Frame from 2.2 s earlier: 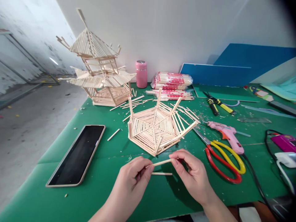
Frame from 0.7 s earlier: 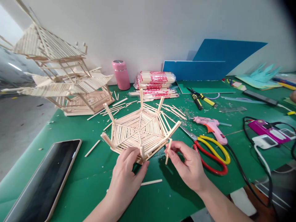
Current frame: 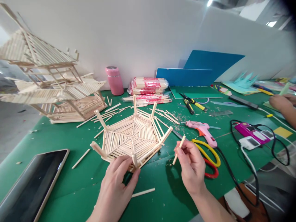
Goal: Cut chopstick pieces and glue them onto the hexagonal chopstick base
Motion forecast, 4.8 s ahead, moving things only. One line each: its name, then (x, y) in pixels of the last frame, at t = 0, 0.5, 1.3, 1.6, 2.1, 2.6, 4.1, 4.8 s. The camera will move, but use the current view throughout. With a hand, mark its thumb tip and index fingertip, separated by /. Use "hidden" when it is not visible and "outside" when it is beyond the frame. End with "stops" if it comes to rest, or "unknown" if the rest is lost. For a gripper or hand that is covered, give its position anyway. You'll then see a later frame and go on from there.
short chopstick piece: (179, 150) (176, 150) (161, 161) (147, 178) (153, 168) (159, 165) (116, 178) (137, 173)
left hand: (137, 167)/(136, 164) (137, 167)/(138, 166) (125, 172)/(127, 162) (144, 192)/(144, 200) (147, 173)/(150, 181) (155, 168)/(159, 171) (113, 179)/(114, 180) (136, 171)/(138, 174)
right hand: (180, 151)/(178, 145) (176, 151)/(175, 151) (162, 165)/(158, 163) (159, 173)/(149, 170) (179, 153)/(176, 144) (163, 160)/(163, 170) (162, 152)/(159, 140) (156, 165)/(152, 168)

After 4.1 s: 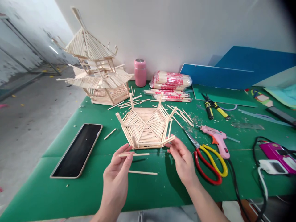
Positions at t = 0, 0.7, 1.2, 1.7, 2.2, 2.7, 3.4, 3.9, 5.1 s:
short chopstick piece: (134, 155) (149, 156) (151, 152) (149, 149) (150, 148) stops
left hand: (132, 155)/(132, 156) (149, 155)/(150, 157) (151, 151)/(152, 156) (151, 148)/(151, 153) (152, 148)/(152, 153) stops
right hand: (171, 147)/(171, 136) (165, 156)/(161, 157) (180, 150)/(177, 151) (178, 147)/(176, 148) (178, 148)/(175, 149) (177, 148)/(175, 148) (177, 148)/(174, 147) (176, 148)/(173, 148) (170, 151)/(167, 149)

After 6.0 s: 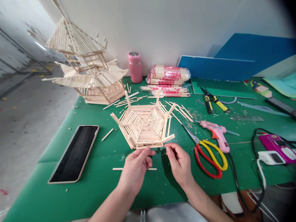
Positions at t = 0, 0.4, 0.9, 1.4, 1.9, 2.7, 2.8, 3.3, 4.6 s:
short chopstick piece: (150, 147) (150, 146) (150, 146) (150, 146) (149, 146) (149, 147) (149, 146) (150, 146) (145, 169)
left hand: (152, 147)/(153, 150) (152, 147)/(153, 150) (152, 148)/(153, 149) (151, 148)/(152, 150) (151, 148)/(152, 150) (150, 148)/(152, 150) (150, 147)/(152, 150) (151, 148)/(152, 150) (147, 164)/(152, 167)
right hand: (168, 149)/(165, 149) (168, 149)/(165, 149) (168, 150)/(164, 147) (168, 151)/(163, 148) (167, 150)/(162, 147) (167, 150)/(162, 147) (167, 151)/(162, 148) (167, 150)/(163, 147) (210, 145)/(211, 139)

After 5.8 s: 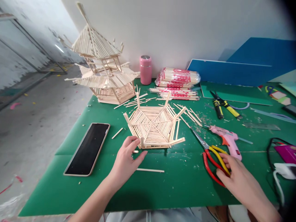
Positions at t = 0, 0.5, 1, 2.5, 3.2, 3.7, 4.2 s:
left hand: (144, 150)/(146, 142) (146, 147)/(148, 143) (146, 147)/(149, 145) (145, 146)/(146, 147) stops
right hand: (218, 167)/(219, 156) (218, 166)/(219, 156) (218, 166)/(218, 156) (173, 148)/(173, 141) (172, 147)/(172, 141) (160, 163)/(157, 156) (147, 150)/(145, 148)

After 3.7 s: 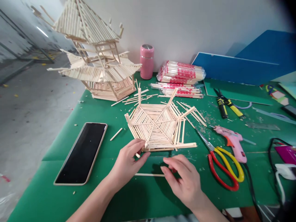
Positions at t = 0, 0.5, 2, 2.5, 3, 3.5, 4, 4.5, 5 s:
right hand: (167, 169)/(164, 162) (151, 154)/(149, 152) (151, 156)/(148, 153) (152, 157)/(148, 154) (152, 157)/(149, 154) (152, 156)/(149, 154) (152, 156)/(149, 154) (155, 158)/(151, 152) (156, 164)/(149, 159)

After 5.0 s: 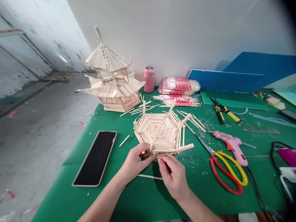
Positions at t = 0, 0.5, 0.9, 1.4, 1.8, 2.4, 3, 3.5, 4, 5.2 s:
right hand: (161, 164)/(155, 160) (155, 152)/(156, 161) (155, 152)/(155, 160) (155, 152)/(155, 159) (155, 152)/(155, 159) (155, 152)/(154, 158) (156, 153)/(157, 160) (156, 151)/(159, 161) (156, 151)/(159, 161) (170, 165)/(165, 166)

